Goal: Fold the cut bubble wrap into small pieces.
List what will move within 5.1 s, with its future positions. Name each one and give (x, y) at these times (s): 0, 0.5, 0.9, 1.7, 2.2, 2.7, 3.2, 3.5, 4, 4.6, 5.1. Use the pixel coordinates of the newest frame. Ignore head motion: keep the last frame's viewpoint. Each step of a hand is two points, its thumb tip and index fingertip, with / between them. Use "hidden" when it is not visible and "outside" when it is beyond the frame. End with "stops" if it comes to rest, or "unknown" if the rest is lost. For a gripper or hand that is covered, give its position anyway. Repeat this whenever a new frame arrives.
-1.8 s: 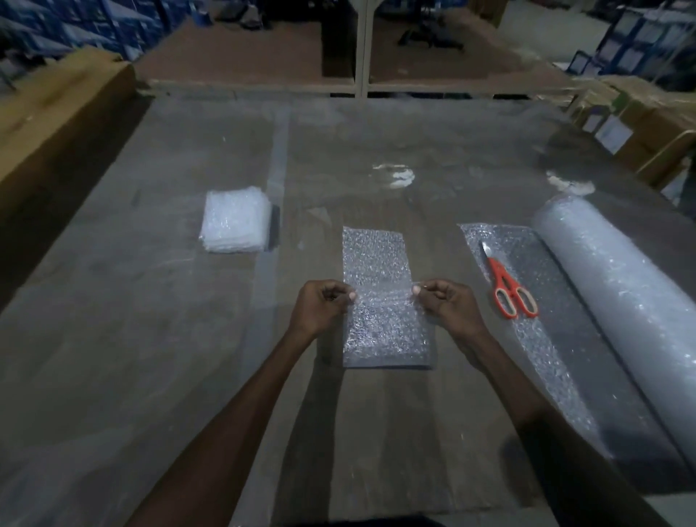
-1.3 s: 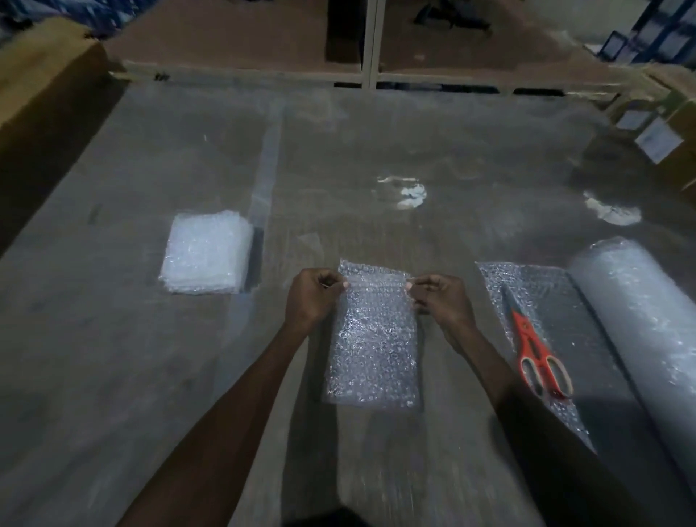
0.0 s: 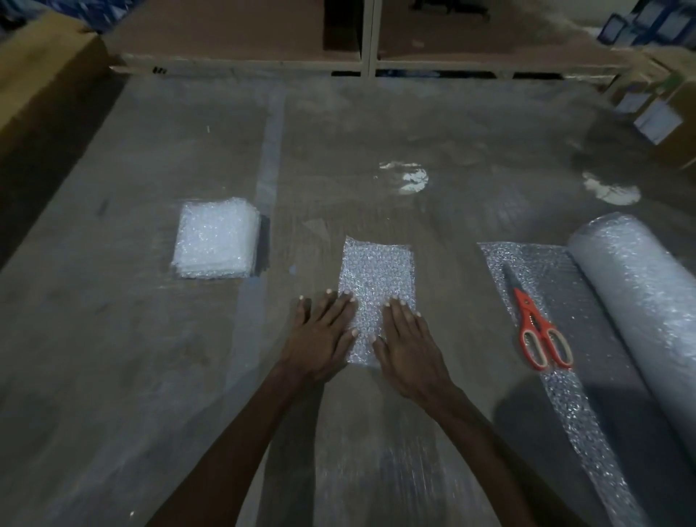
cut piece of bubble wrap: (376, 299) (374, 305) (373, 309) (377, 313) (379, 301) (387, 302) (396, 318) (405, 320) (403, 311) (235, 271) (199, 215)
left hand: (352, 328)/(351, 299) (340, 341)/(338, 306) (354, 367)/(348, 340) (344, 299)/(343, 291) (349, 277)/(353, 269) (351, 300)/(347, 304) (370, 330)/(364, 336) (385, 324)/(367, 327) (382, 314)/(372, 308) (205, 267)/(201, 266) (172, 213)/(170, 213)
right hand: (377, 336)/(390, 309) (387, 356)/(395, 327) (389, 357)/(387, 359) (401, 301)/(407, 293) (394, 281)/(402, 274) (425, 287)/(436, 278) (404, 306)/(410, 305) (409, 311)/(408, 301) (412, 304)/(410, 287) (252, 262)/(259, 255) (221, 207)/(231, 201)

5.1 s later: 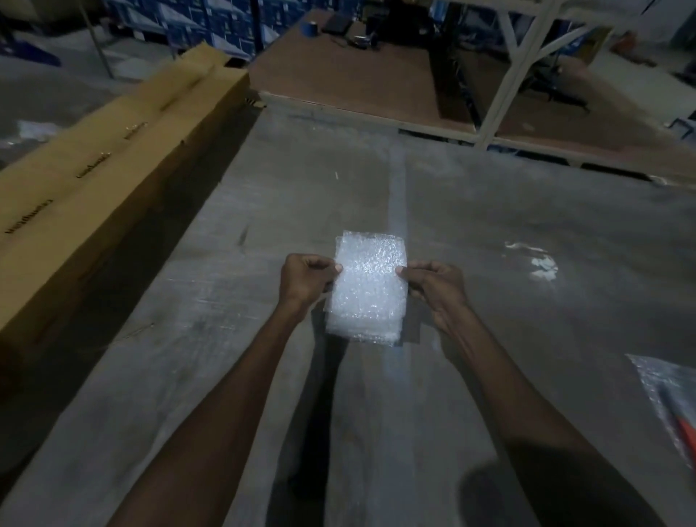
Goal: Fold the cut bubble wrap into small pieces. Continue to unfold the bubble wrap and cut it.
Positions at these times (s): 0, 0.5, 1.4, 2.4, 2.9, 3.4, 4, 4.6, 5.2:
cut piece of bubble wrap: (370, 278) (370, 288) (365, 299) (368, 289) stops
orange-handled scissors: (685, 429) (685, 429) (685, 429) (685, 429) (685, 429) (691, 453) (608, 436) (614, 444) (614, 444)
roll of bubble wrap: (669, 386) (669, 386) (669, 386) (669, 386) (669, 386) outside outside outside outside
left hand: (340, 269)/(337, 269) (347, 278)/(342, 280) (356, 305)/(348, 275) (580, 509)/(534, 436) outside outside outside/(656, 451) outside outside
right hand: (394, 274)/(405, 270) (391, 283)/(402, 281) (375, 303)/(386, 278) (647, 501)/(645, 453) outside outside outside outside outside

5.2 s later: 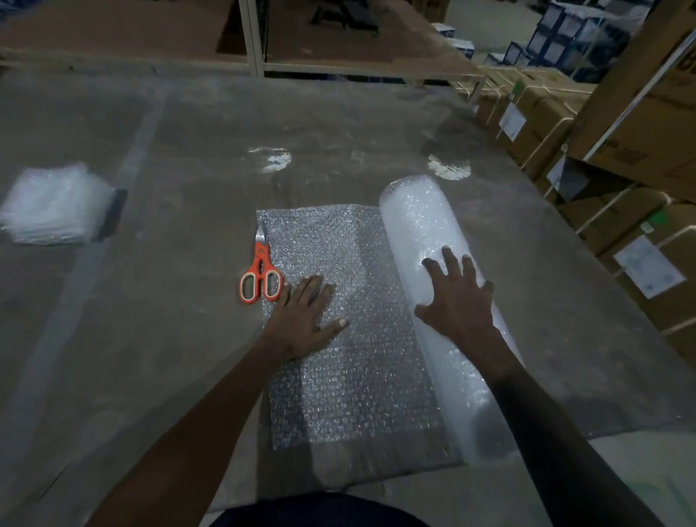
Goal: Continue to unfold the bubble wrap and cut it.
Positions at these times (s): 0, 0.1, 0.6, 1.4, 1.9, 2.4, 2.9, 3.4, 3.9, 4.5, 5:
orange-handled scissors: (261, 266) (261, 266) (261, 266) (258, 265) (263, 263) (315, 282) (373, 377) (417, 509) outside (402, 510) (400, 510)
roll of bubble wrap: (448, 299) (457, 300) (465, 299) (476, 299) stops
left hand: (342, 319)/(330, 281) (342, 319)/(330, 280) (345, 323)/(332, 282) (242, 313)/(221, 280) (245, 313)/(220, 282) (243, 312)/(220, 280) (312, 387)/(299, 343) (336, 401)/(318, 359) (330, 382)/(313, 347) stops
right hand: (415, 307)/(428, 260) (427, 304)/(441, 255) (439, 303)/(460, 254) (269, 284)/(276, 288) (245, 272)/(258, 274) (289, 305)/(294, 296) (358, 392)/(359, 405) outside outside outside outside

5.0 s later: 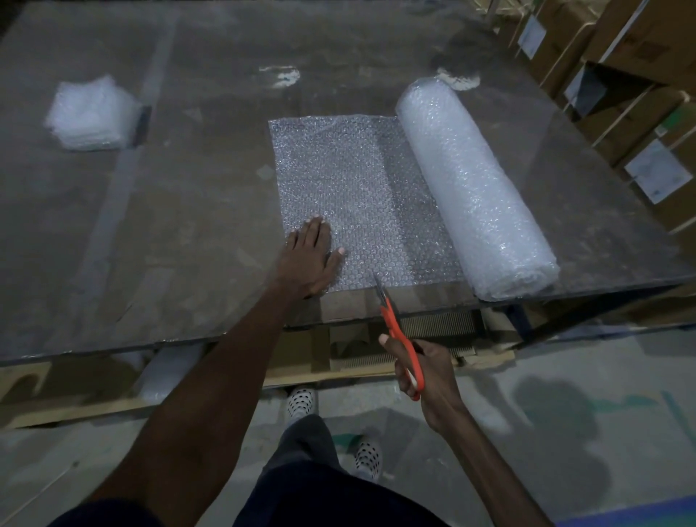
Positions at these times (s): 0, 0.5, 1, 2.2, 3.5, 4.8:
orange-handled scissors: (396, 330) (392, 319) (388, 308) (381, 287) (375, 271) (369, 257)
left hand: (340, 249)/(324, 224) (340, 250)/(323, 226) (339, 251)/(323, 225) (338, 253)/(321, 225) (339, 256)/(320, 227) (326, 221)/(310, 198)
right hand: (381, 340)/(395, 359) (378, 329)/(390, 345) (373, 317)/(385, 330) (365, 292)/(371, 300) (358, 274)/(370, 293) (354, 263)/(367, 280)

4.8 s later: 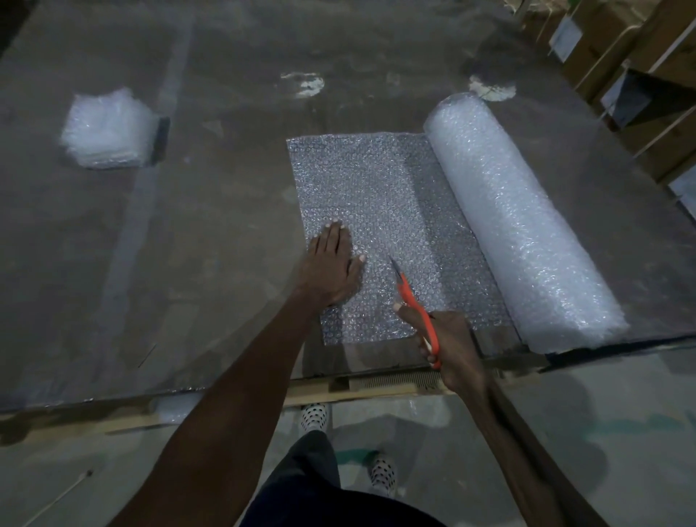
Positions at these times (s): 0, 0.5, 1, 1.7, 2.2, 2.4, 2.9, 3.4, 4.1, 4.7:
orange-handled scissors: (412, 303) (411, 295) (410, 287) (407, 279) (405, 273) (404, 270) (399, 263) (396, 257) (393, 248) (389, 239)
left hand: (360, 254)/(341, 227) (360, 255)/(342, 227) (361, 256)/(342, 228) (360, 256)/(341, 228) (351, 224)/(334, 199) stops
right hand: (395, 309)/(410, 328) (396, 303)/(409, 320) (394, 292)/(406, 311) (389, 284)/(402, 302) (390, 279)/(401, 296) (391, 275)/(399, 291) (385, 268)/(395, 286) (381, 262)/(397, 281) (377, 250)/(388, 271) (374, 243)/(383, 264)

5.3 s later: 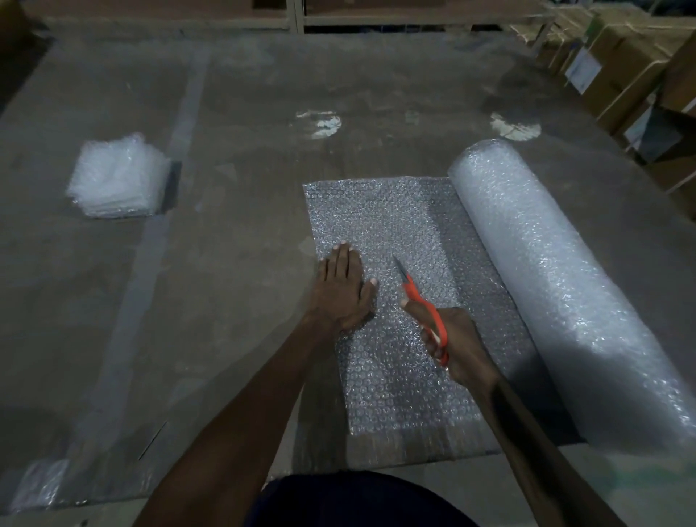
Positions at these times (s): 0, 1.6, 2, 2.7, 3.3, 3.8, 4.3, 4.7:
orange-handled scissors: (418, 301) hidden (404, 272) (402, 266) (398, 258) (398, 257) (396, 249) (395, 244)
left hand: (371, 278)/(351, 249) (358, 245)/(340, 219) (357, 245)/(339, 219) (357, 244)/(340, 220) (358, 245)/(341, 220) (354, 222)/(338, 202) stops

